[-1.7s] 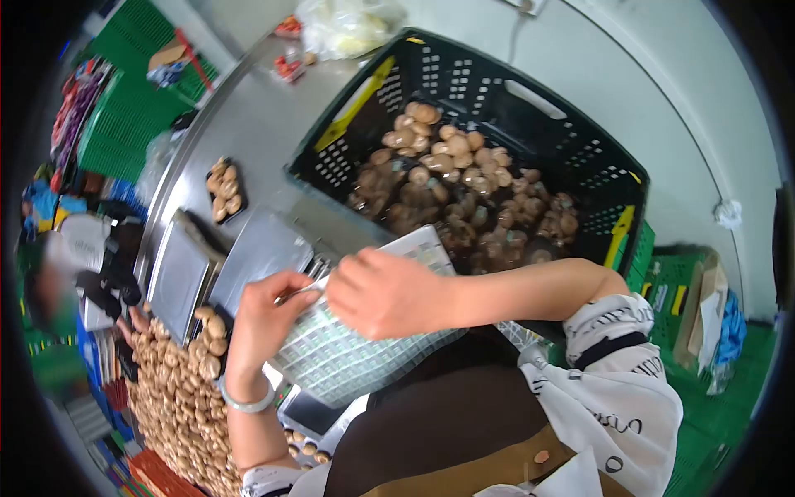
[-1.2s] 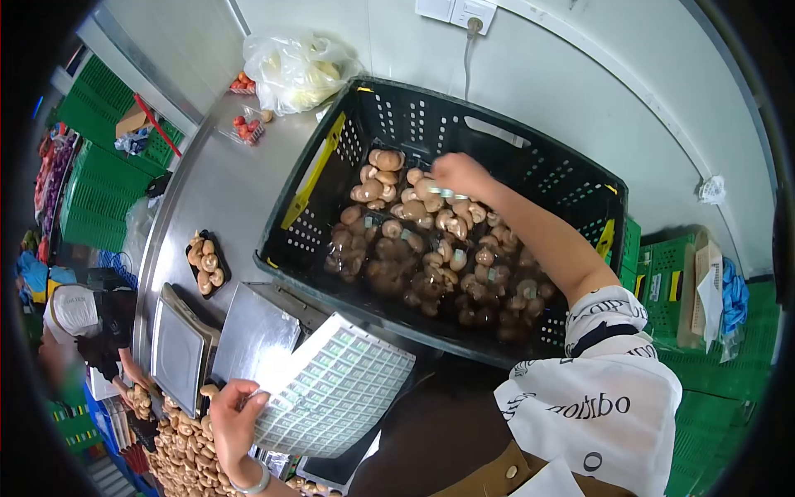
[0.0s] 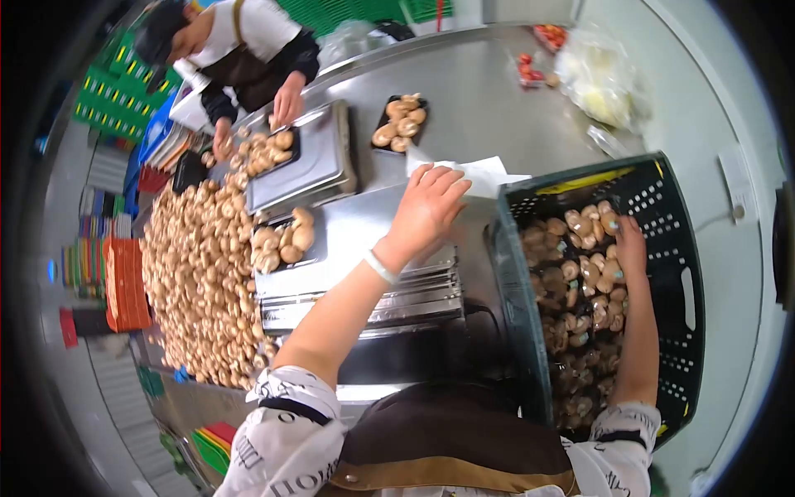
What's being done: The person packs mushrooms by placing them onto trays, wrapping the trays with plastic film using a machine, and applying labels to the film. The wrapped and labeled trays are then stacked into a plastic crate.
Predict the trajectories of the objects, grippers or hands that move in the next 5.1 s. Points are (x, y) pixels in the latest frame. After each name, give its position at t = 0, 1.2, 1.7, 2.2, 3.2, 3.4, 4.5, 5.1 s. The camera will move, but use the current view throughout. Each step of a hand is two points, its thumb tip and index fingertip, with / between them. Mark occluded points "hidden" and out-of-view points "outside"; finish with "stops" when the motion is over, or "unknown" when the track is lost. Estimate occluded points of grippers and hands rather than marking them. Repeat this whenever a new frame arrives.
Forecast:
sheet of sticker labels: (472, 178) (488, 146) stops
black tray of mushrooms: (283, 241) (319, 259) (327, 257) (336, 257) (312, 244) (320, 247) (316, 262) (316, 262)
single brown mushroom: hidden hidden (318, 222) (343, 210) (382, 193) (339, 169) (308, 243) (308, 243)
clear plastic wrapping film: (360, 302) (360, 302) (351, 309) (331, 314) hidden hidden (348, 308) (322, 273)
left hand: (451, 200)/(454, 184) (272, 237)/(290, 229) (268, 311)/(262, 309) (319, 253)/(309, 232) (299, 269)/(290, 235) (312, 290)/(302, 234) (268, 313)/(262, 316) (202, 252)/(211, 257)
right hand: (623, 234)/(620, 223) (334, 241)/(337, 216) (412, 301)/(426, 291) (336, 199)/(341, 175) (389, 194)/(382, 185) (348, 178)/(346, 159) (411, 302)/(424, 295) (375, 215)/(366, 223)

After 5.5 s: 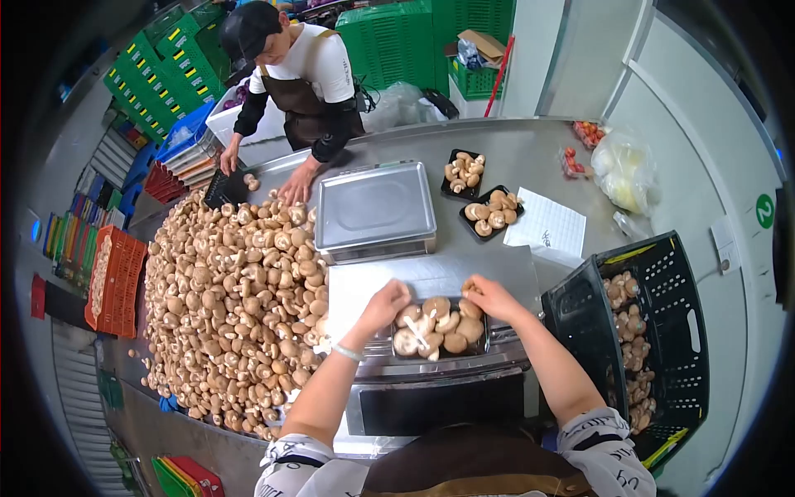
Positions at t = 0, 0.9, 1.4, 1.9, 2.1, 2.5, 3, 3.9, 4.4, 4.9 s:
black tray of mushrooms: (439, 328) (451, 422) (457, 434) (486, 430) (489, 477) outside (661, 298) hidden hidden (629, 285)
black tray of mushrooms: (492, 212) (492, 212) (492, 212) (492, 212) (492, 212) (492, 212) (492, 212) (488, 215) (489, 208) (436, 301)
clear plastic wrapping film: (439, 333) (438, 359) (442, 353) stops
left hand: (408, 296)/(405, 298) (419, 396)/(411, 401) (394, 408)/(388, 405) (461, 403)/(479, 385) (491, 457)/(504, 439) outside/(555, 494) (513, 335)/(514, 331) (466, 227)/(461, 220) (468, 214)/(452, 199) (396, 313)/(391, 286)
right hand: (465, 293)/(466, 290) (486, 390)/(493, 393) (518, 419)/(522, 415) (516, 428)/(513, 418) (492, 469)/(484, 460) outside/(561, 462) (679, 289)/(673, 295) (532, 179)/(534, 182) (514, 174)/(520, 191) (486, 282)/(480, 284)

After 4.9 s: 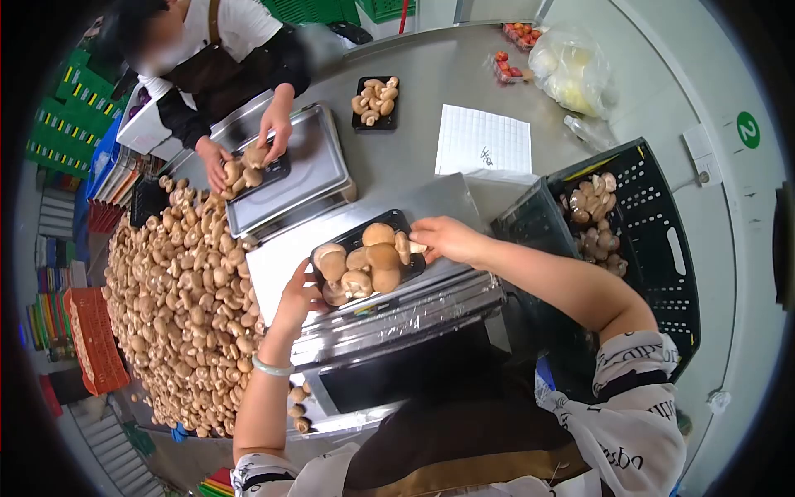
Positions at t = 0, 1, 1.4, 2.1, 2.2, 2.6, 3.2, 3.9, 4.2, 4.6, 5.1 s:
black tray of mushrooms: (366, 260) (370, 273) (367, 274) (355, 274) (355, 274) (355, 274) (360, 281) (387, 387) (414, 378) (413, 384) (442, 387)
clear plastic wrapping film: (397, 319) (397, 319) (397, 319) (381, 319) (380, 318) (373, 332) (377, 278) (391, 352) (381, 318) stops
left hand: (319, 293)/(310, 260) (345, 284)/(324, 253) (330, 279)/(315, 255) (274, 355)/(273, 355) (296, 357)/(290, 359) (259, 372)/(262, 381) (305, 255)/(309, 253) (308, 375)/(323, 385) (365, 373)/(365, 375) (357, 390)/(349, 387) (409, 379)/(428, 363)
right hand: (410, 234)/(407, 233) (412, 264)/(410, 231) (398, 270)/(403, 250) (476, 302)/(482, 291) (463, 305)/(476, 299) (473, 314)/(479, 325) (375, 235)/(383, 233) (426, 327)/(426, 336) (439, 351)/(449, 348) (459, 355)/(463, 352) (488, 366)/(484, 358)

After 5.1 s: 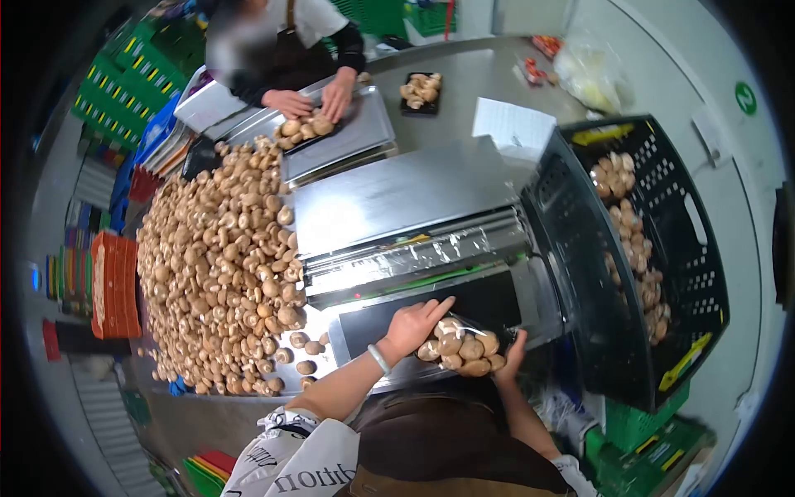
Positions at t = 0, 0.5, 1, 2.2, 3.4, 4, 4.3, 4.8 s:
black tray of mushrooms: (463, 348) (485, 425) (667, 244) (635, 202) (631, 210) stops
black tray of mushrooms: (307, 128) (307, 128) (307, 128) (307, 128) (367, 192) (385, 209) (397, 210) (392, 203)
left hand: (430, 319)/(451, 298) (519, 419)/(543, 388) (538, 293)/(541, 287) (618, 183)/(621, 173) (351, 185)/(339, 172) (366, 181)/(367, 176) (384, 179)/(387, 173) (341, 276)/(329, 282)
right hand: (512, 335)/(509, 328) (511, 398)/(491, 391) (695, 227)/(686, 221) (613, 186)/(626, 169) (380, 195)/(377, 160) (378, 186)/(380, 174) (395, 187)/(399, 173) (475, 239)/(491, 241)

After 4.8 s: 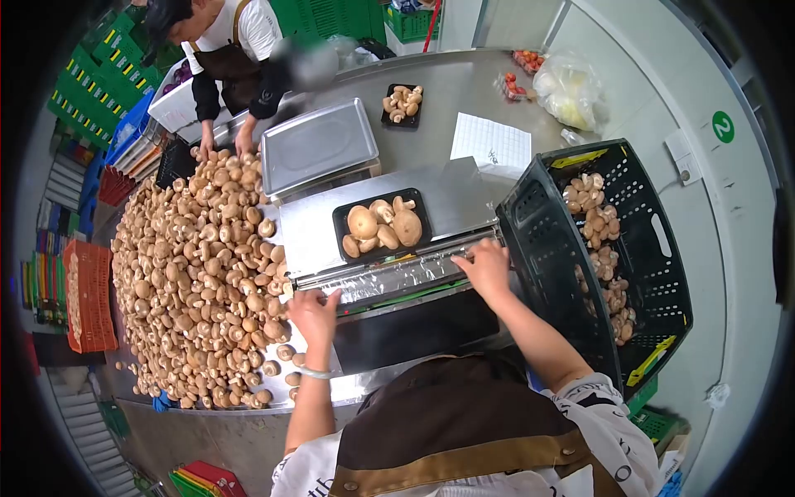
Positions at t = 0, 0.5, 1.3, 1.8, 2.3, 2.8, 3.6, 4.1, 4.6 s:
black tray of mushrooms: (381, 226) (381, 226) (388, 259) (415, 332) (415, 338) (459, 349) (529, 384) (616, 266) (608, 259)
clear plastic wrapping film: (395, 278) (384, 219) (395, 265) (404, 289) (400, 278) stops
left hand: (333, 295)/(321, 300) (261, 196)/(269, 204) (344, 239)/(343, 254) (363, 310)/(365, 320) (360, 335)/(352, 337) (429, 329)/(438, 308) (502, 367)/(506, 356) (514, 303)/(515, 299) (496, 275)/(497, 272)
right hand: (458, 258)/(473, 259) (477, 153)/(467, 157) (416, 227)/(421, 228) (440, 289)/(446, 293) (464, 310)/(469, 305) (497, 340)/(488, 334) (565, 365)/(565, 330) (633, 268)/(633, 273) (608, 256)/(624, 248)

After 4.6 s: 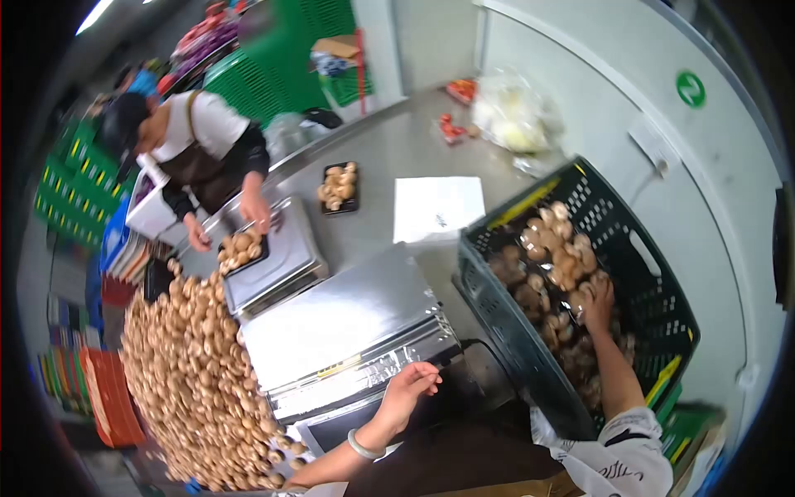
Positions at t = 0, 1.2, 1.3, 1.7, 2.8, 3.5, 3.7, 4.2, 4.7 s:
black tray of mushrooms: (242, 250) (296, 319) (309, 324) (325, 336) (331, 336) (340, 409) (382, 432) (394, 426) (430, 429)
clear plastic wrapping film: (366, 370) (366, 370) (366, 370) (366, 370) (341, 340) (342, 400) (372, 399) (365, 370) (365, 370)
left hand: (433, 376)/(435, 372) (265, 325)/(258, 313) (278, 332)/(269, 319) (275, 353)/(260, 338) (288, 320)/(288, 322) (276, 403)/(289, 416) (331, 424)/(337, 430) (332, 430)/(327, 428) (402, 414)/(406, 397)
right hand: (589, 291)/(606, 275) (281, 328)/(274, 305) (295, 334)/(287, 310) (345, 333)/(343, 305) (340, 292)/(344, 287) (342, 383)/(362, 384) (387, 407)/(403, 406) (440, 405)/(444, 399) (463, 418)/(458, 412)

